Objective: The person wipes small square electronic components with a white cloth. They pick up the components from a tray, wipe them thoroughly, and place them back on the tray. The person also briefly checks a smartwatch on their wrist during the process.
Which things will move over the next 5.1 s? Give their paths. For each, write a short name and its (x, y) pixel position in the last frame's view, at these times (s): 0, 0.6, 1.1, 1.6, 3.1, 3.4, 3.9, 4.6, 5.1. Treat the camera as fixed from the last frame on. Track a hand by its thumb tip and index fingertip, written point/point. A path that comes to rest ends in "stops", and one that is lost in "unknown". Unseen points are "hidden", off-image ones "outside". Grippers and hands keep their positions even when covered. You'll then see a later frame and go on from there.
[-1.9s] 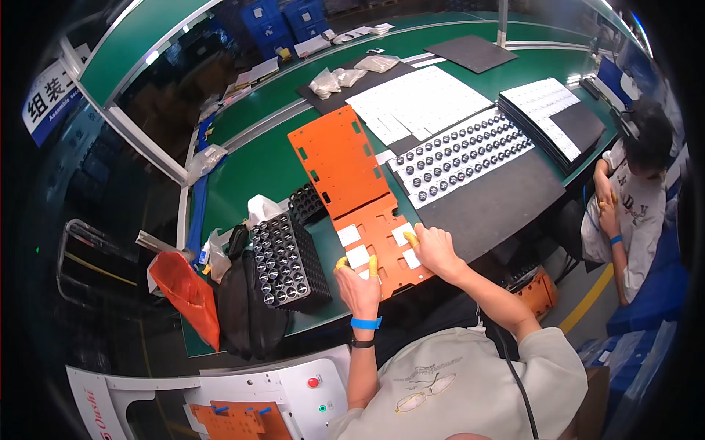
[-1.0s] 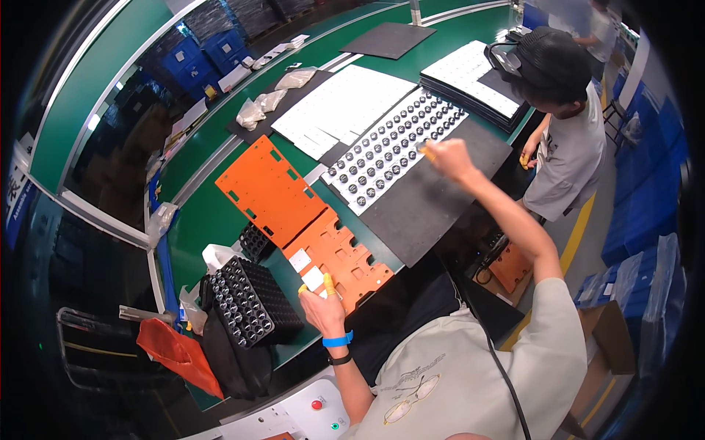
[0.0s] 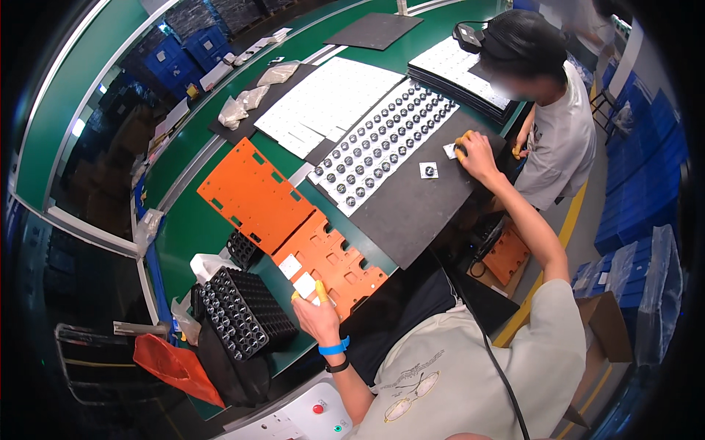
small white square component with lens: (454, 150) (462, 115) stops
small white square component with lens: (428, 170) (428, 170) (428, 170) (435, 162) (457, 116) stops
left hand: (320, 284)/(302, 292) (318, 288)/(303, 294) (316, 288)/(301, 293) (315, 288)/(302, 294) (315, 286)/(290, 290) (312, 287)/(291, 290) (314, 288)/(292, 291) (305, 293)/(301, 298) (296, 291)/(295, 295)
right hand: (459, 152)/(459, 144) (466, 118)/(464, 109) (460, 118)/(461, 109) (438, 165)/(440, 158) (456, 119)/(463, 107) (453, 119)/(465, 103) (453, 118)/(464, 103) (461, 110)/(470, 98) (457, 135)/(458, 124)

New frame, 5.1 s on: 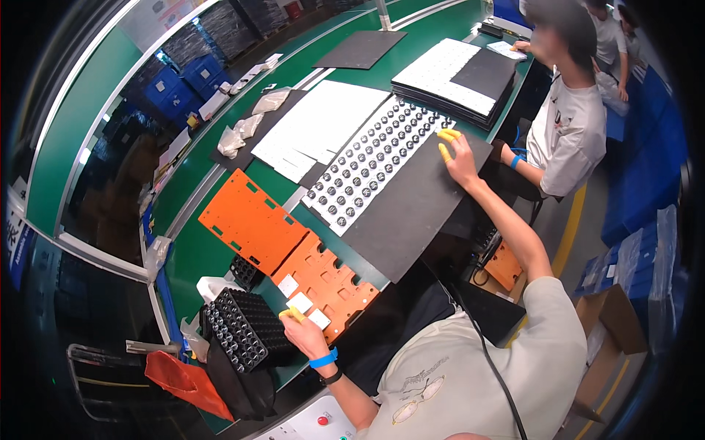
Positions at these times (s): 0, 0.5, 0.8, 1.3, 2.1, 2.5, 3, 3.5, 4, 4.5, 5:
small white square component with lens: (300, 302) (355, 296) (369, 286) (431, 172) (443, 138) (441, 138) stops
small white square component with lens: (318, 319) (357, 330) (383, 317) (343, 308) (326, 322) (325, 322) (322, 322) (365, 284) (422, 186) (433, 144) (432, 141)
left hand: (295, 309)/(295, 313) (354, 305)/(360, 293) (374, 283)/(383, 273) (333, 280)/(341, 272) (316, 308)/(323, 284) (316, 311)/(322, 285) (308, 309)/(317, 286) (362, 255)/(371, 240) (357, 266)/(352, 259) (350, 280)/(347, 276) (319, 286)/(306, 284)
right hand: (442, 147)/(441, 136) (376, 304)/(373, 287) (389, 296)/(385, 276) (438, 177)/(443, 169) (446, 139)/(445, 129) (443, 138)/(445, 132) (446, 130)/(448, 128) (383, 289)/(381, 268) (429, 188)/(429, 178) (435, 143)/(435, 137) (430, 155)/(431, 147)

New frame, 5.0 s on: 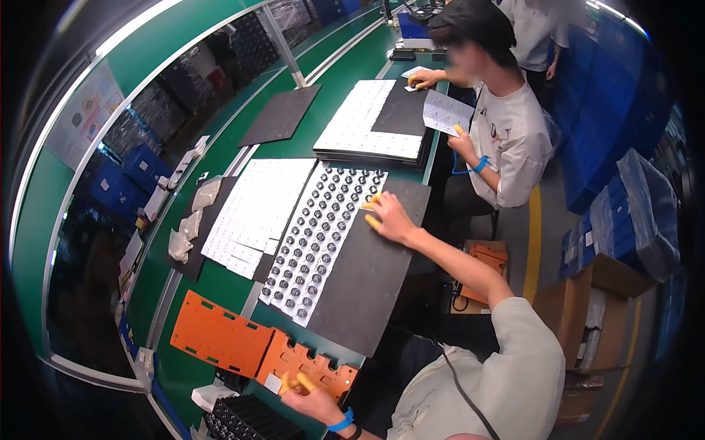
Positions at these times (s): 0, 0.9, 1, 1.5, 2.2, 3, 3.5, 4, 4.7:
small white square component with lens: (273, 383) (273, 383) (273, 383) (271, 385) (269, 387) (358, 375) (365, 353) (371, 268) (363, 218)
left hand: (302, 376)/(290, 376) (268, 381)/(268, 386) (268, 381)/(267, 385) (268, 381)/(269, 387) (270, 383)/(269, 387) (358, 364)/(370, 352) (367, 356)/(374, 333) (371, 356)/(345, 340) (333, 371)/(311, 365)
right hand: (369, 218)/(368, 208) (372, 223)/(371, 215) (374, 220)/(371, 214) (380, 208)/(378, 201) (390, 207)/(388, 200) (371, 375)/(362, 355) (381, 348)/(375, 332) (382, 268)/(383, 257) (366, 223)/(363, 213)

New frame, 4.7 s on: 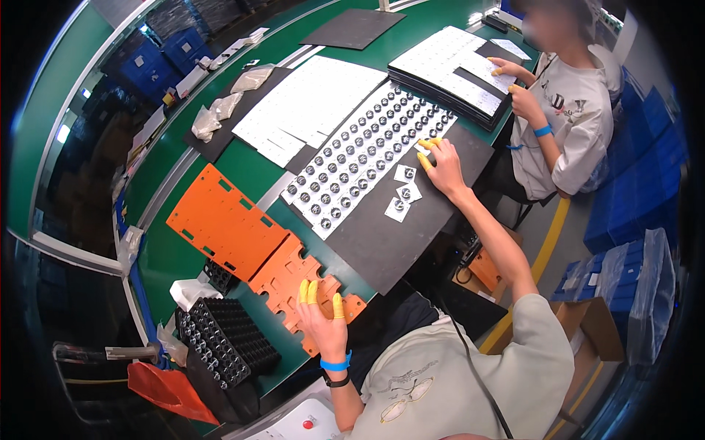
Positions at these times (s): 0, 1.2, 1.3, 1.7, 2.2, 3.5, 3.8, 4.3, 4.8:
large white circuit board panel: (319, 99) (336, 101) (334, 101) (330, 103) (326, 109) (319, 119) (314, 126) (314, 127) (301, 118)
left hand: (337, 297)/(317, 283) (321, 298)/(308, 284) (319, 295)/(306, 279) (315, 292)/(306, 277) stops
right hand: (422, 155)/(423, 144) (357, 65)/(378, 61) (357, 62)/(378, 60) (360, 64)/(379, 64) (359, 68)/(378, 68) (337, 74)/(353, 73) (327, 79)/(342, 76) (336, 78)/(348, 75) (333, 117)/(335, 100)

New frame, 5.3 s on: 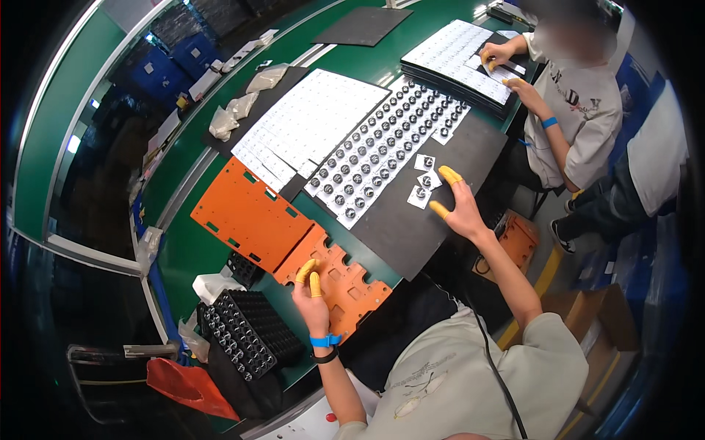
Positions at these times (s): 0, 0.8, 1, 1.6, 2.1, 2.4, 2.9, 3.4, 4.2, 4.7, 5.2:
white cloth: (213, 287) (213, 287) (213, 287) (213, 287) (213, 285) (219, 284) hidden hidden (186, 335) stops
left hand: (316, 274)/(313, 262) (343, 295)/(337, 281) (332, 359)/(321, 346) (389, 352)/(387, 354) (375, 346)/(381, 348) (347, 389)/(353, 386) (290, 358)/(286, 375) (299, 358)/(293, 373) (299, 355)/(292, 363) (297, 354)/(290, 361) (369, 354)/(359, 363)
right hand: (434, 203)/(443, 173) (409, 215)/(407, 197) (414, 207)/(409, 196) (197, 287)/(189, 276) (213, 297)/(206, 278) (212, 297)/(208, 281) (211, 282)/(204, 273) (161, 298)/(149, 283) (295, 430)/outside (287, 427)/outside (175, 277)/(166, 264)

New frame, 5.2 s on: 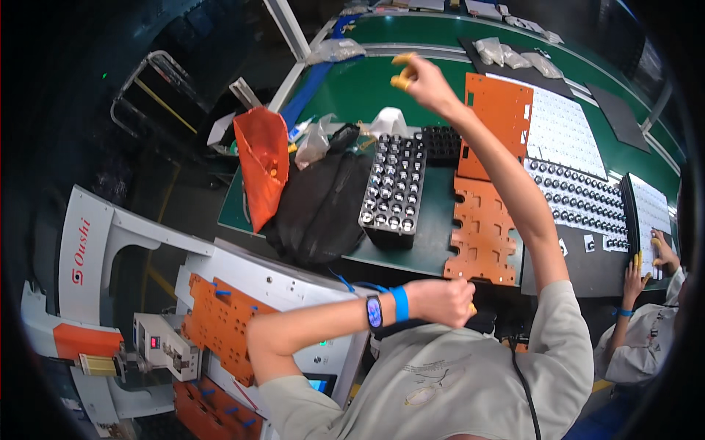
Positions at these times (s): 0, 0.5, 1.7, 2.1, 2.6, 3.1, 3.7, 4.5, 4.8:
white cloth: (389, 122) (387, 124) (386, 126) (386, 125) (386, 127) (387, 124) (392, 124) (494, 112) (535, 281)
left hand: (458, 306)/(447, 304) (480, 310)/(466, 308) (484, 318)/(481, 311) (483, 320)/(480, 314) (481, 321)/(481, 314) (484, 318)/(480, 312) (486, 322)/(481, 317) (487, 269)/(472, 249) (518, 293)/(511, 223)
right hand: (391, 86)/(391, 70) (388, 126)/(386, 111) (393, 126)/(388, 113) (392, 129)/(387, 113) (393, 128)/(387, 114) (392, 126)/(386, 110) (411, 123)/(408, 118) (499, 99)/(486, 85) (547, 262)/(537, 254)

